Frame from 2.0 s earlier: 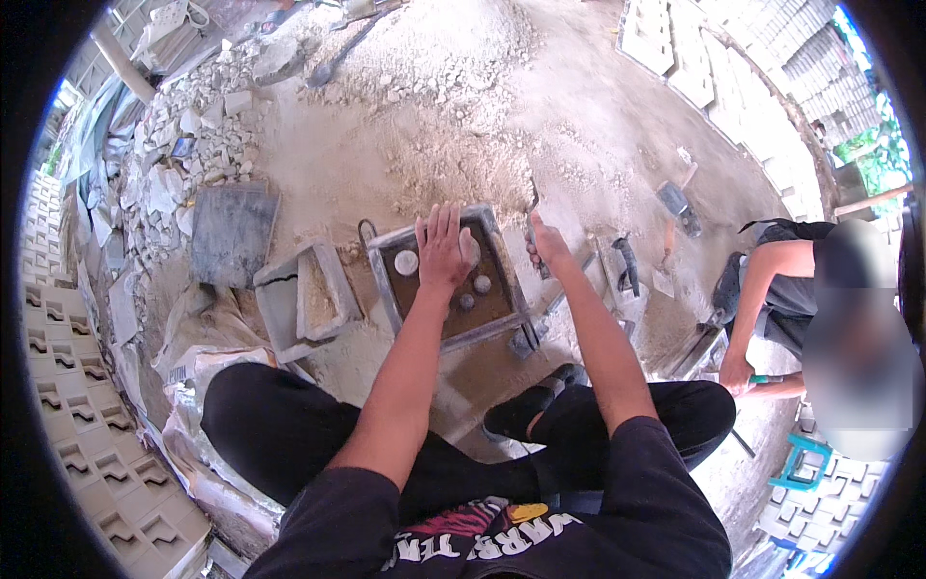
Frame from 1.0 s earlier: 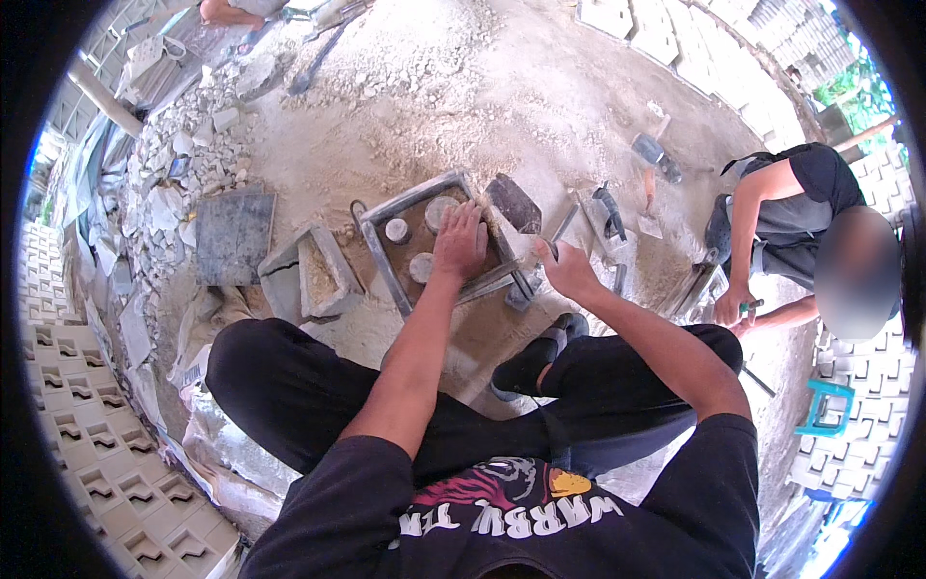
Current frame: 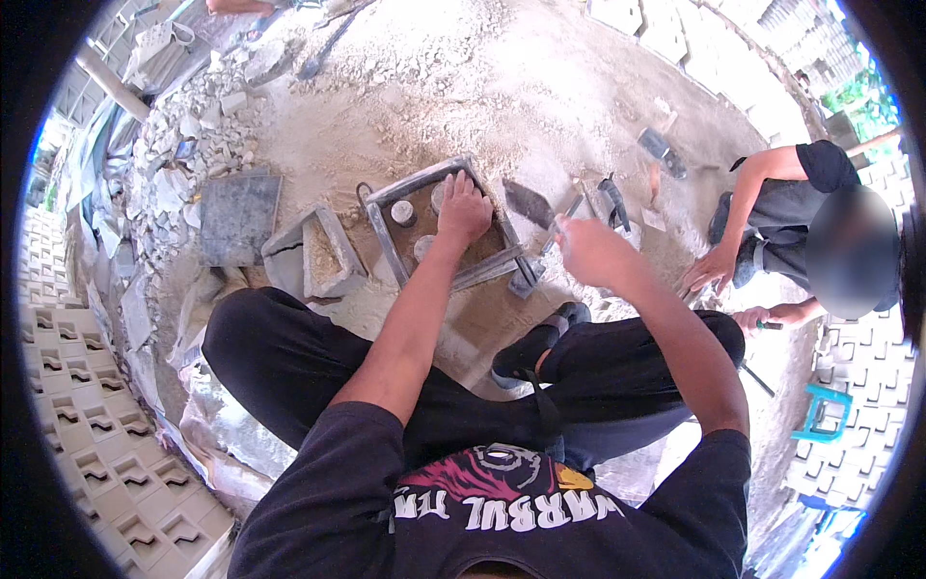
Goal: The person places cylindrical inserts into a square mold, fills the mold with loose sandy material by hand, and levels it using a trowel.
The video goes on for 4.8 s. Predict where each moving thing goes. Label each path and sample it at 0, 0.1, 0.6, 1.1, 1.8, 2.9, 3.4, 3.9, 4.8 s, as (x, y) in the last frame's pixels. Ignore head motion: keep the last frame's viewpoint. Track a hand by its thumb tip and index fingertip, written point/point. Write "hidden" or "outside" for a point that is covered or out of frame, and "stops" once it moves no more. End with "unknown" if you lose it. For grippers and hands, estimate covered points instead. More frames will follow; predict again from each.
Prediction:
metal hand trowel: (532, 208) (547, 197) (558, 182) (545, 188) (543, 197) (544, 200) (542, 182) (513, 189) (515, 147)
left hand: (486, 199)/(473, 190) (495, 198)/(482, 195) (509, 225)/(499, 196) (491, 180)/(468, 156) (520, 220)/(485, 210) (495, 255)/(487, 253) (481, 221)/(478, 215) (452, 192)/(429, 167) (413, 164)/(417, 159)
right hand: (561, 240)/(564, 234) (576, 226)/(580, 223) (579, 211)/(583, 209) (568, 217)/(573, 215) (563, 223)/(568, 222) (561, 226)/(568, 224) (553, 215)/(567, 218) (523, 204)/(533, 206) (515, 155)/(527, 162)

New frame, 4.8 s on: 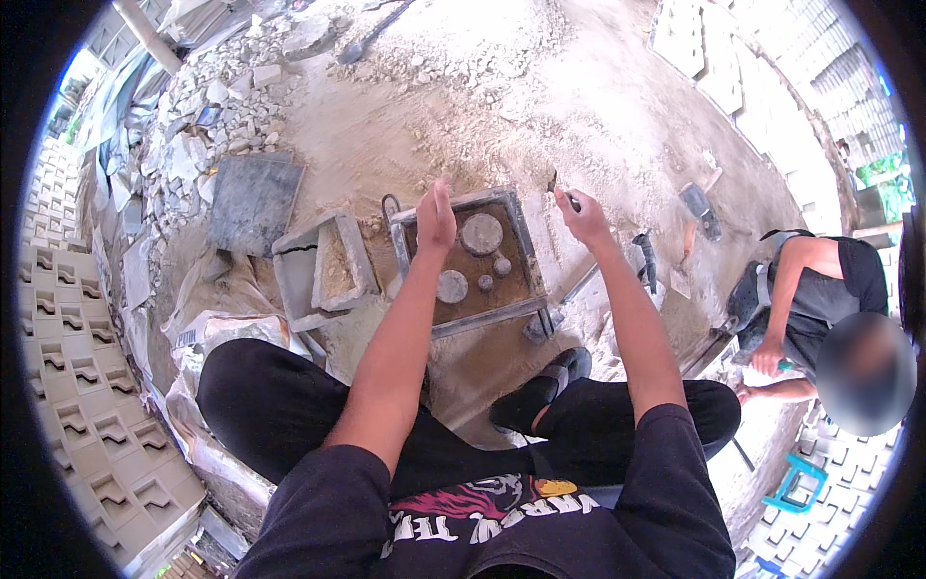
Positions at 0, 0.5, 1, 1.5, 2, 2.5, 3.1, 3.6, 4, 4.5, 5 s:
metal hand trowel: (554, 185) (478, 193) (445, 205) (476, 210) (527, 193) (506, 164) (440, 233) (441, 253) (453, 286) (505, 270) (537, 211)
left hand: (443, 188)/(449, 179) (405, 188)/(430, 180) (383, 214)/(400, 208) (395, 228)/(405, 227) (421, 219)/(420, 209) (419, 219)/(419, 209) (409, 216)/(413, 203) (405, 233)/(414, 221) (415, 254)/(422, 268) (455, 268)/(455, 288) (490, 289)/(473, 253)
right hand: (553, 195)/(563, 201) (510, 201)/(529, 198) (478, 216)/(493, 204) (515, 231)/(539, 218) (537, 203)/(555, 216) (511, 172)/(524, 184) (476, 257)/(501, 261) (468, 271)/(494, 270) (493, 301)/(516, 291) (547, 281)/(553, 254) (574, 246)/(591, 242)

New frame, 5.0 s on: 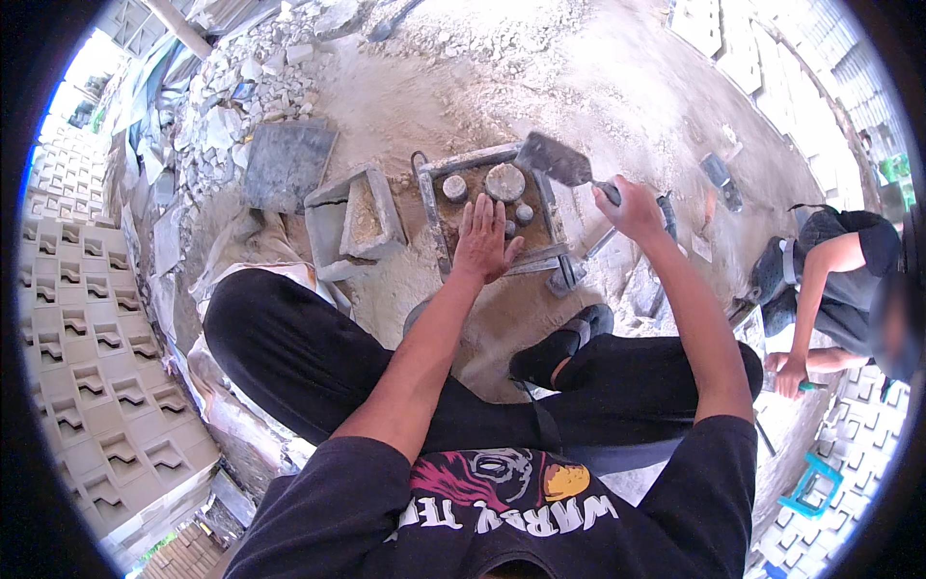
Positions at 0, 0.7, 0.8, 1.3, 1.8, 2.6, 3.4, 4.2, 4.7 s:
metal hand trowel: (560, 162) (573, 141) (575, 141) (596, 130) (596, 141) (596, 163) (528, 139) (526, 147) (515, 189)
left hand: (516, 239)/(500, 203) (528, 182)/(513, 153) (531, 170)/(515, 142) (576, 236)/(580, 208) (468, 242)/(453, 204) (481, 219)/(451, 192) (484, 202)/(462, 173) (459, 173)/(462, 162) (472, 181)/(471, 168)
right hand: (597, 194)/(613, 194) (588, 169)/(603, 186) (590, 166)/(606, 186) (606, 155)/(623, 176) (605, 165)/(624, 180) (604, 184)/(620, 200) (536, 159)/(546, 165) (559, 169)/(576, 179) (551, 208)/(573, 201)

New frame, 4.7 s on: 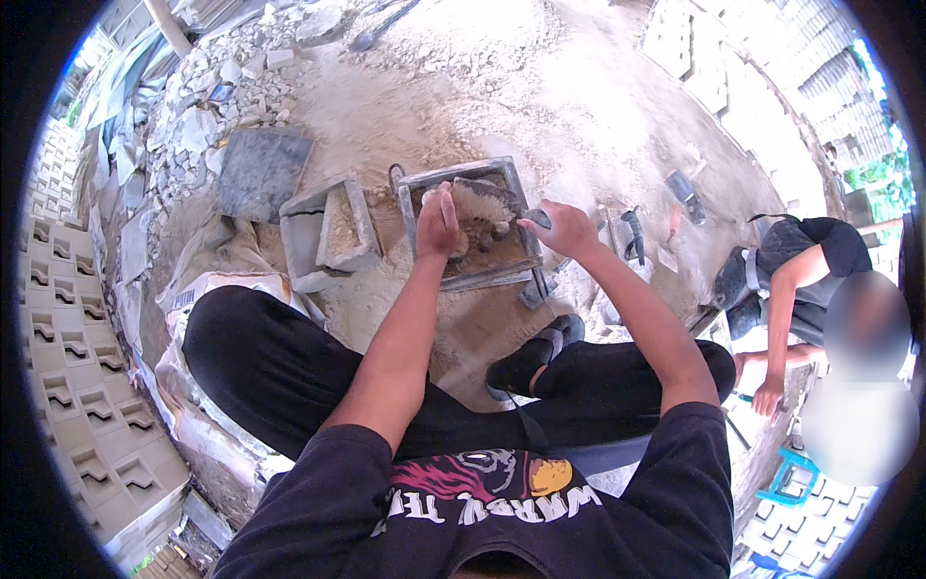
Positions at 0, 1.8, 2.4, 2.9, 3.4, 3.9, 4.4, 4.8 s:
metal hand trowel: (492, 203) (532, 148) (539, 154) stops
metal tamper rod with flat foot: (566, 263) (566, 263) (566, 263) (566, 263) (577, 256) (612, 227) (581, 209) (545, 199)
left hand: (449, 195)/(446, 182) (456, 226)/(423, 204) (457, 253)/(421, 235) (495, 257)/(467, 229) (484, 226)/(471, 213) (510, 208)/(504, 191) (511, 155)/(503, 128) (441, 175)/(428, 151)
right hand: (525, 222)/(545, 216) (527, 162)/(535, 153) (504, 211)/(519, 206) (565, 234)/(568, 235) (563, 238)/(576, 245) (600, 155)/(593, 187) (524, 176)/(530, 191) (516, 171)/(523, 190)

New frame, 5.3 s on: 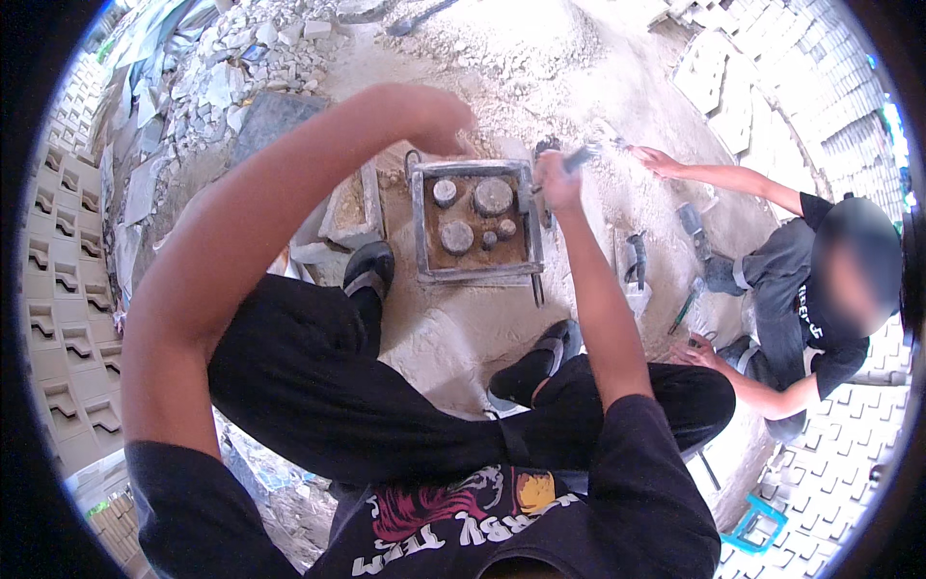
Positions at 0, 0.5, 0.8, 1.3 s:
metal tamper rod with flat foot: (556, 174) (536, 151) (543, 149) (557, 168)
left hand: (454, 161)/(447, 136) (432, 165)/(426, 142) (432, 172)/(421, 154) (442, 184)/(429, 165)
right hand: (535, 141)/(533, 158) (530, 126)/(531, 142) (533, 121)/(533, 138) (534, 135)/(531, 153)

